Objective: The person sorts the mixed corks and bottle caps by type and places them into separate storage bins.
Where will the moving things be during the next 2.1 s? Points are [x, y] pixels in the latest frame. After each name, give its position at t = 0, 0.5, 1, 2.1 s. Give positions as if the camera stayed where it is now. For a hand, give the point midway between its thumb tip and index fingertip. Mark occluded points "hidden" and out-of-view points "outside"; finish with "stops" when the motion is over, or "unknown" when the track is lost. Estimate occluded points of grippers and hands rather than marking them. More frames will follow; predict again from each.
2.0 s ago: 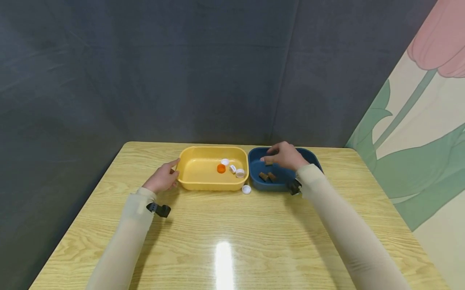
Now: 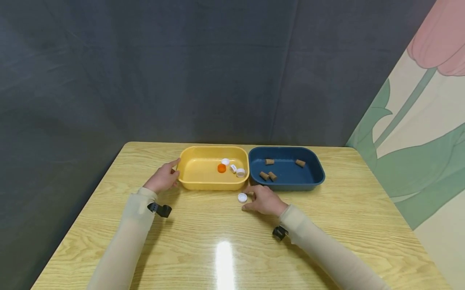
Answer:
white bottle cap: [243, 197] [241, 199] [238, 201] [233, 162]
right hand: [246, 202] [244, 201] [241, 203] [236, 165]

